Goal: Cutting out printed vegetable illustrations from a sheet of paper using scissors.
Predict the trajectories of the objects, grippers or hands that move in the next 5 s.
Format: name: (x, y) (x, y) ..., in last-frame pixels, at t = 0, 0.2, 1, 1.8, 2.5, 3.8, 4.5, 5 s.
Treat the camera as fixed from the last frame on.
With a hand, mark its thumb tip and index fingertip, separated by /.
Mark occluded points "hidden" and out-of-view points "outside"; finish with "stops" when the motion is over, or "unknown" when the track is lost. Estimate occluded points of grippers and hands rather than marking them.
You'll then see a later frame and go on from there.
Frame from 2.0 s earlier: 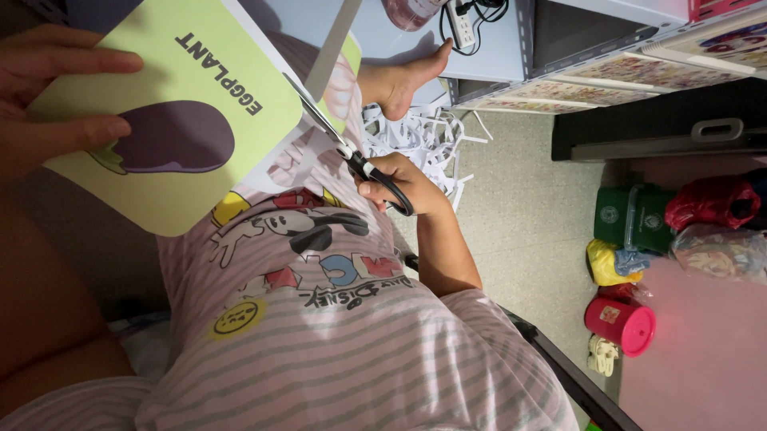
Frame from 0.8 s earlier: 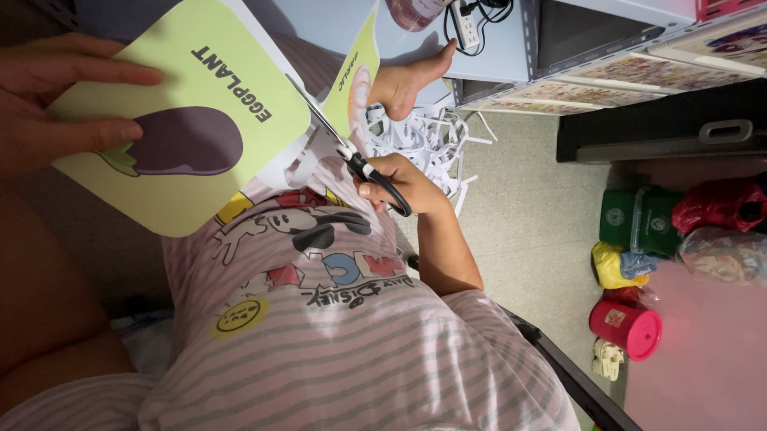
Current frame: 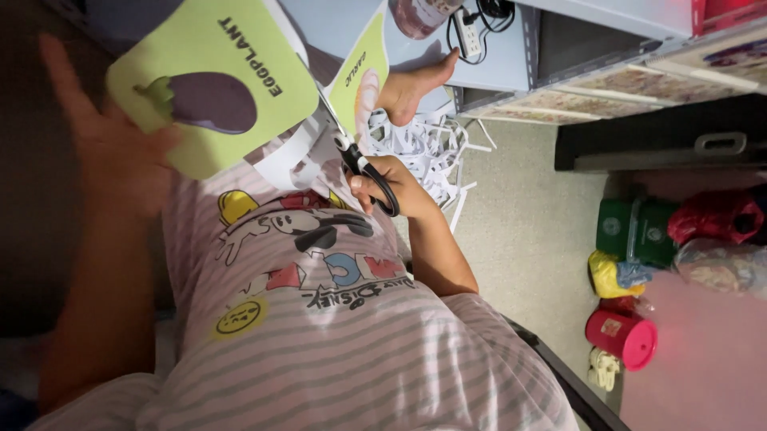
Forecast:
green eggplant picture card: (213, 84) (200, 82) (140, 152) (139, 138) (176, 153) (191, 169) (196, 166) (200, 167)
green garlic picture card: (363, 81) (366, 81) (347, 84) (315, 88) hidden (262, 61) stops
black-handled scissors: (344, 141) (346, 142) (337, 177) (319, 162) (332, 161) (338, 151) stops
left hand: (183, 133)/(50, 48) (183, 132)/(138, 83) (90, 224)/(34, 159) (123, 186)/(80, 131) (147, 192)/(114, 143) (159, 207)/(134, 151) (163, 203)/(141, 147) (167, 204)/(146, 147)
right hand: (349, 181)/(361, 194) (349, 182)/(359, 195) (340, 235)/(333, 229) (325, 207)/(318, 217) (325, 199)/(320, 208) (340, 200)/(337, 210) (343, 195)/(339, 207) (344, 194)/(341, 207)

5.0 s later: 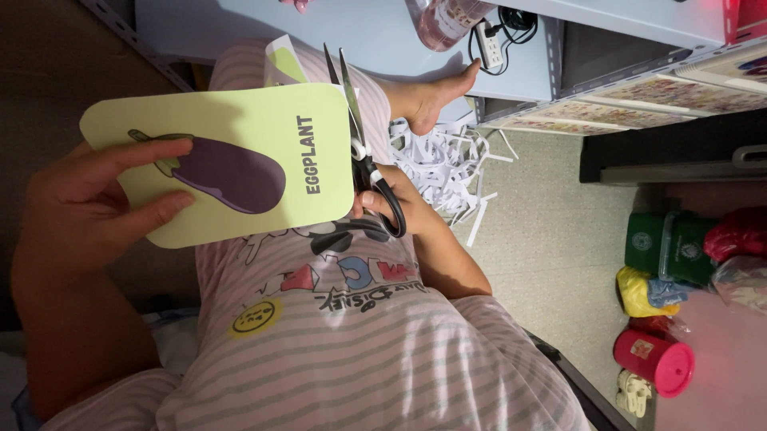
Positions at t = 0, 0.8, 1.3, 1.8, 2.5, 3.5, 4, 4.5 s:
green eggplant picture card: (224, 165) (216, 155) (201, 142) (188, 129) (168, 105) (191, 56) (186, 25) hidden
black-handled scissors: (360, 150) (358, 155) (357, 158) (356, 161) (355, 164) (358, 154) (391, 135) (408, 137)
left hand: (192, 199)/(175, 146) (172, 182)/(145, 125) (150, 167)/(116, 106) (130, 150)/(92, 95) (99, 121)/(65, 54) (110, 13)/outside outside unknown
right hand: (359, 194)/(356, 207) (363, 198)/(356, 203) (361, 200)/(359, 206) (363, 202)/(364, 210) (363, 205)/(365, 213) (365, 193)/(377, 210) (382, 173)/(382, 188) (393, 171)/(390, 186)

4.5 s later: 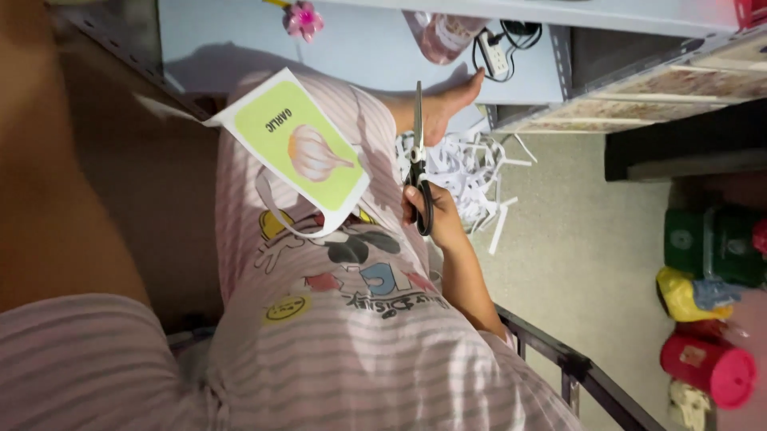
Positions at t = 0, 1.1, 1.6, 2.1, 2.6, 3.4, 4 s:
green garlic picture card: (297, 141) (308, 79) (308, 87) (299, 87) (347, 103) (341, 104) (340, 99)
black-handled scissors: (418, 156) (389, 191) (398, 171) (389, 167) (409, 148) stops
right hand: (405, 188)/(403, 203) (400, 230)/(382, 233) (400, 214)/(378, 215) (387, 212)/(375, 211) (405, 193)/(376, 192) (411, 193)/(379, 201) (411, 195)/(384, 207)

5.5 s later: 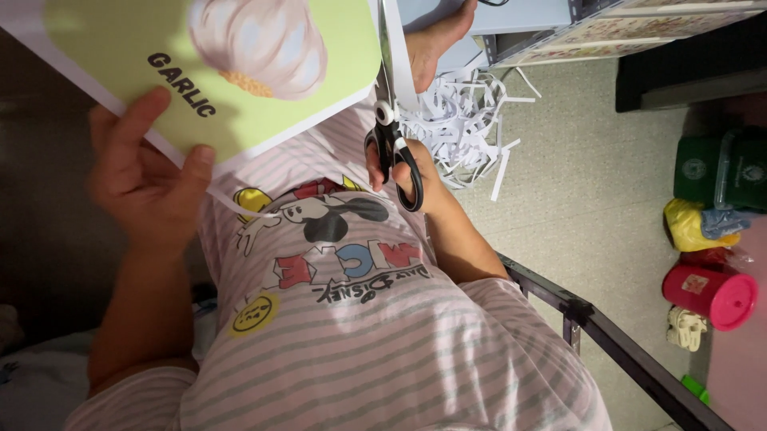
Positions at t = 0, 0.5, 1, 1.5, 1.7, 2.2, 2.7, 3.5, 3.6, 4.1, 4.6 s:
green garlic picture card: (228, 60) (219, 60) (218, 58) (250, 70) (260, 75) (273, 81) (280, 75) (307, 52) (283, 45) (260, 76) (260, 76)
black-handled scissors: (386, 114) (383, 122) (382, 123) (393, 124) (397, 125) (406, 130) (408, 123) (385, 123) (397, 126) (410, 123) (412, 118)
left hand: (203, 144)/(159, 99) (179, 132)/(137, 76) (176, 128)/(132, 70) (198, 144)/(161, 86) (204, 147)/(170, 92) (209, 153)/(181, 99) (206, 137)/(181, 84) (310, 103)/(290, 80) (300, 107)/(232, 60) (303, 146)/(197, 109) (304, 146)/(200, 105)
right hand: (402, 170)/(377, 181) (405, 178)/(380, 183) (401, 179)/(379, 184) (404, 175)/(377, 182) (405, 172)/(378, 181) (390, 165)/(377, 179) (382, 154)/(380, 176) (360, 172)/(356, 178) (369, 177)/(360, 168) (382, 179)/(370, 128) (390, 172)/(368, 124)

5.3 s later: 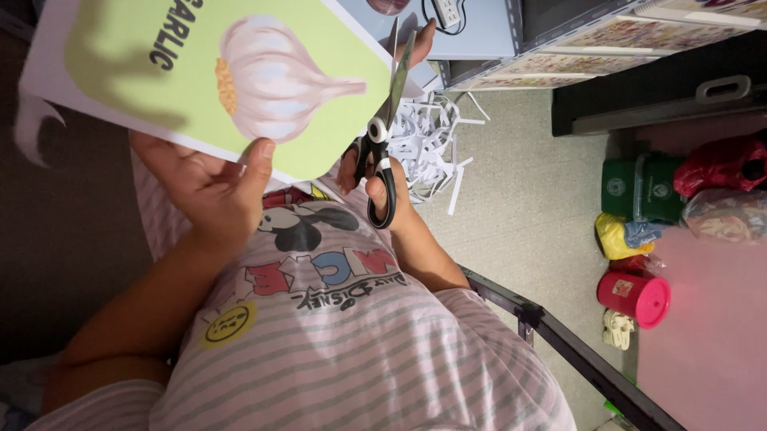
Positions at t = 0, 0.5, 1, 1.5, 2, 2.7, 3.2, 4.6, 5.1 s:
green garlic picture card: (225, 74) (225, 73) (226, 71) (235, 58) (235, 57) (241, 45) (237, 41) (256, 54) (287, 80)
black-handled scissors: (378, 131) (380, 133) (380, 130) (374, 133) (370, 136) (363, 143) (361, 147) (360, 143) (377, 150)
left hand: (264, 143)/(147, 105) (260, 136)/(150, 98) (258, 134)/(139, 96) (237, 112)/(78, 71) (221, 107)/(174, 72) (216, 90)/(153, 30) (209, 76)/(144, 9) (236, 94)/(183, 21) (269, 122)/(236, 50)
right hand: (370, 185)/(347, 185) (373, 189)/(346, 183) (376, 185)/(350, 183) (373, 186)/(353, 189) (373, 189)/(354, 195) (372, 194)/(355, 198) (369, 197)/(359, 201) (359, 192)/(357, 198) (347, 192)/(349, 192)

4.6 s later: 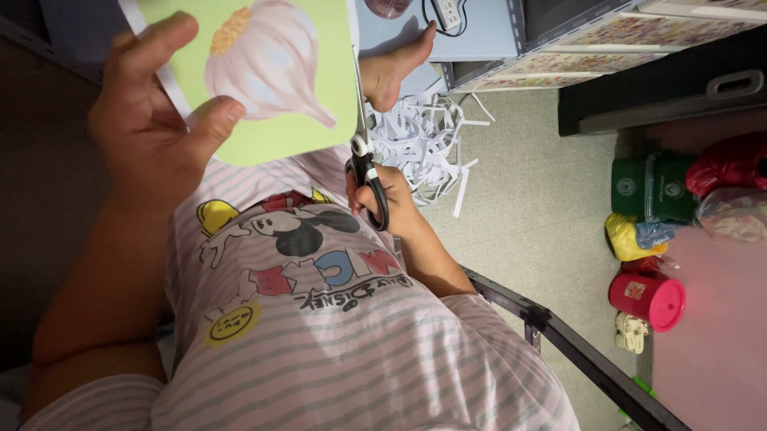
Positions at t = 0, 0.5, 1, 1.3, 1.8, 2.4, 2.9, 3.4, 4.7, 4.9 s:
green garlic picture card: (254, 60) (285, 84) (279, 86) (294, 101) (296, 103) (309, 121) (301, 118) (307, 120) (295, 115) (293, 113)
black-handled scissors: (360, 145) (377, 152) (374, 153) (383, 150) (385, 150) (393, 128) (389, 125) (392, 126) (387, 128) (386, 129)
left hand: (236, 99)/(183, 29) (268, 126)/(235, 56) (269, 130)/(237, 66) (280, 145)/(252, 82) (283, 152)/(257, 87) (285, 166)/(275, 103) (275, 161)/(265, 92) (279, 164)/(271, 94) (264, 155)/(254, 84) (261, 153)/(250, 80)
right hand: (358, 194)/(357, 200) (347, 194)/(349, 194) (350, 187)/(349, 192) (346, 186)/(346, 182) (352, 180)/(348, 172) (368, 170)/(358, 157) (365, 171)/(360, 157) (368, 171)/(363, 158) (370, 175)/(367, 190) (369, 176)/(368, 189)

